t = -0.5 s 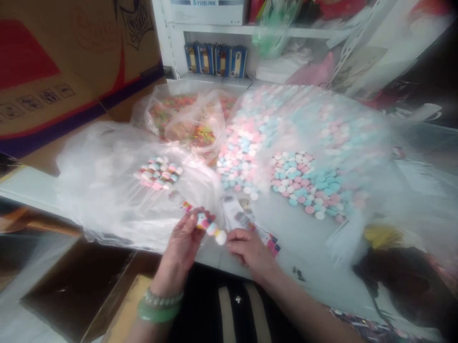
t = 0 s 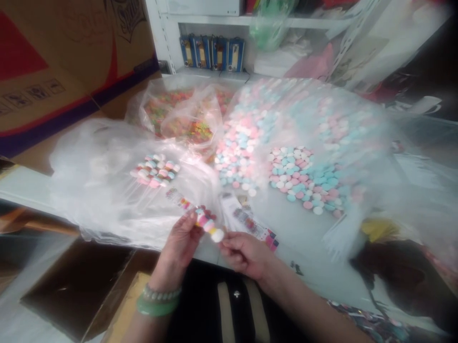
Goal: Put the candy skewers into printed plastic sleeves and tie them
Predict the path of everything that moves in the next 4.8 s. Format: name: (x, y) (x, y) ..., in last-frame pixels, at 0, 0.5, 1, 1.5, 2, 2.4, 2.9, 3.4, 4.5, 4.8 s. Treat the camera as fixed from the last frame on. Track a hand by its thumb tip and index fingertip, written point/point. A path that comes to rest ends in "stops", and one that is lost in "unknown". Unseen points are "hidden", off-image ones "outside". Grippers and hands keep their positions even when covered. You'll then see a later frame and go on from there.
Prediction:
marshmallow candy skewer: (213, 230) (212, 228) (213, 227) (212, 227) (208, 222) (207, 225) (207, 226) (208, 224) (213, 222) (210, 221)
printed clear plastic sleeve: (188, 207) (187, 209) (189, 209) (190, 208) (186, 204) (187, 211) (188, 211) (190, 210) (201, 211) (198, 212)
left hand: (197, 212)/(202, 209) (196, 210)/(201, 210) (197, 211)/(204, 213) (199, 212)/(206, 213) (189, 206)/(199, 205) (186, 198)/(193, 200) (187, 201)/(196, 206) (192, 201)/(200, 207) (205, 205)/(211, 208) (194, 200)/(201, 203)
right hand: (223, 248)/(222, 245) (227, 239)/(222, 245) (224, 242)/(224, 241) (221, 241)/(222, 242) (226, 238)/(225, 243) (226, 241)/(225, 245) (227, 240)/(224, 248) (225, 243)/(228, 242) (224, 236)/(224, 239) (224, 238)/(225, 239)

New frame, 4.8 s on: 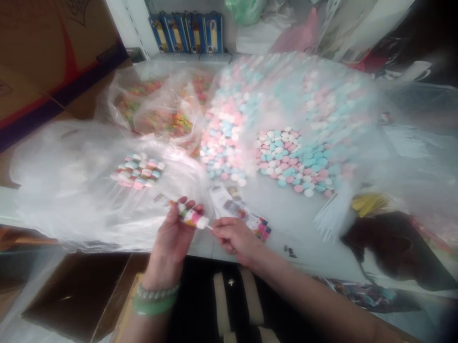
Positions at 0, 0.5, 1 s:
left hand: (178, 199)/(186, 201) (193, 203)/(199, 205) (195, 203)/(195, 203)

